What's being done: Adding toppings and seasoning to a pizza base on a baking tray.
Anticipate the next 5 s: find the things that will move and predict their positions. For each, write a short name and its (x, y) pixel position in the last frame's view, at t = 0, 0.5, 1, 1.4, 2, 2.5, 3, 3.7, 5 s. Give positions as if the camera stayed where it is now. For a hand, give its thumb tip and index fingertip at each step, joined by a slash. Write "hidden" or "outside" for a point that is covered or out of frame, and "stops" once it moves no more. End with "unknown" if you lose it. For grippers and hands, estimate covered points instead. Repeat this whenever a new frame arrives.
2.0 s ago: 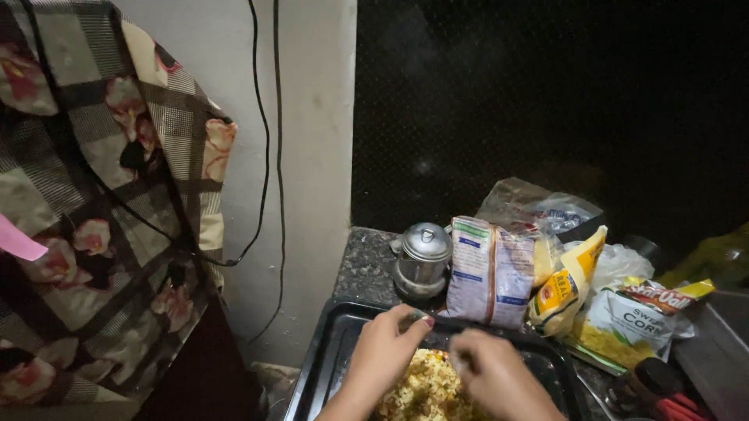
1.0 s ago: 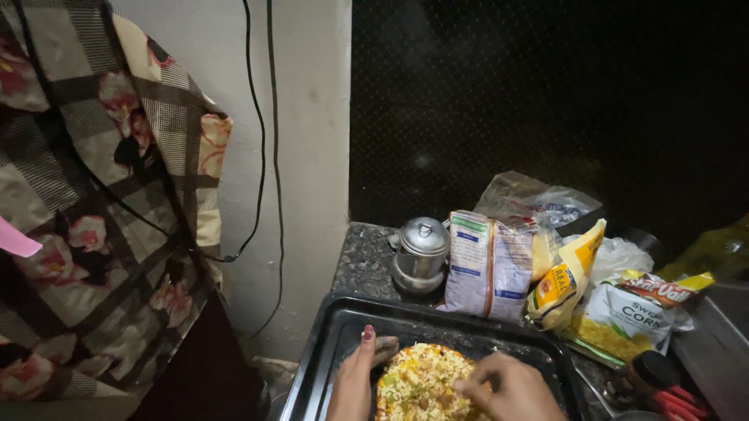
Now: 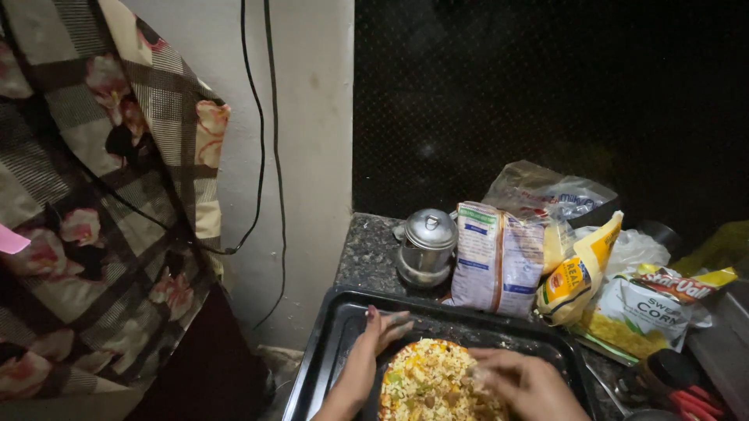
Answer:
left hand: (366, 311)/(403, 316) (399, 294)/(423, 304) (388, 341)/(389, 331) (373, 354)/(375, 354) (446, 373)/(437, 359) (452, 379)/(447, 344) (461, 375)/(440, 371) (425, 337)/(436, 316) outside/(418, 371)
right hand: (479, 379)/(474, 366) (490, 346)/(473, 324) (541, 379)/(510, 352) outside/(521, 410) (492, 387)/(482, 368) (470, 373)/(473, 356) (476, 390)/(482, 377) (457, 397)/(459, 377) outside/(453, 392)

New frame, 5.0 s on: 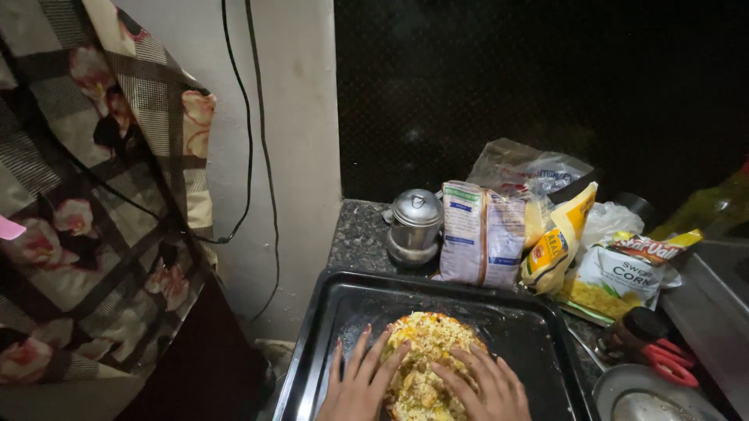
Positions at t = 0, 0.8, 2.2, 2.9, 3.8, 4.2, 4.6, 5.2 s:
left hand: (413, 406)/(405, 342) (369, 366)/(360, 323) (387, 360)/(373, 334) (387, 356)/(374, 335) (413, 378)/(406, 342) (412, 378)/(403, 340) (405, 365)/(392, 322) (386, 345)/(384, 319)
right hand: (450, 397)/(440, 363) outside/(406, 407) (513, 349)/(491, 338) (501, 372)/(488, 350) (457, 357)/(448, 327) (460, 355)/(451, 330) (461, 344)/(447, 313) (474, 324)/(466, 313)

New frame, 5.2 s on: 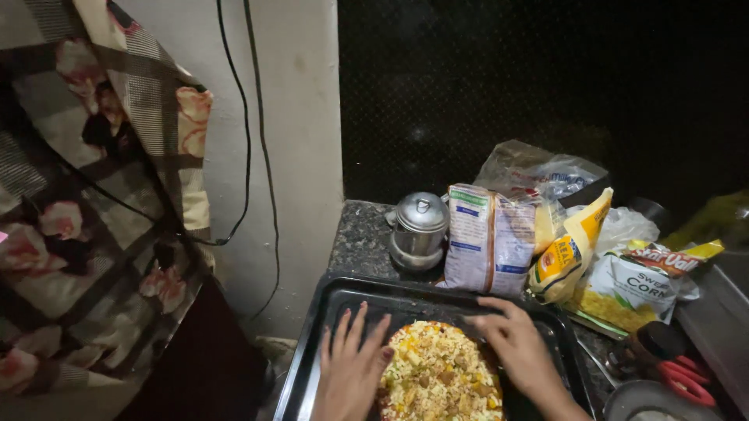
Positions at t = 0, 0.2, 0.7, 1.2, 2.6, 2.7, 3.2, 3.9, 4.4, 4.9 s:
left hand: (389, 352)/(387, 323) (373, 358)/(369, 324) (380, 356)/(370, 326) (389, 360)/(376, 329) (394, 358)/(381, 325) (394, 356)/(380, 324) (393, 358)/(379, 325) (389, 358)/(377, 326) (392, 358)/(378, 324) (386, 353)/(374, 326)
right hand: (481, 330)/(473, 318) (502, 352)/(503, 327) (518, 363)/(511, 340) (517, 362)/(509, 340) (509, 356)/(508, 336) stops

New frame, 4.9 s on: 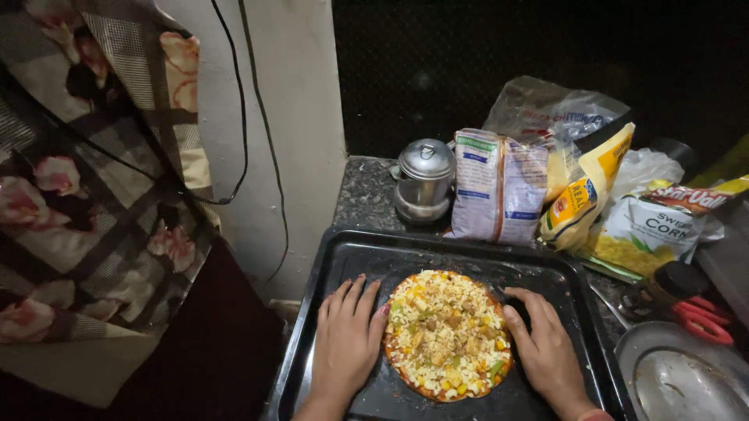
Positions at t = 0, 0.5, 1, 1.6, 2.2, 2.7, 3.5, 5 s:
right hand: (509, 310)/(511, 292) (510, 311)/(506, 293) (515, 315)/(506, 300) (533, 307)/(512, 297) (521, 309)/(508, 301) (503, 336)/(502, 317) (487, 311)/(488, 304) (520, 317)/(507, 328)

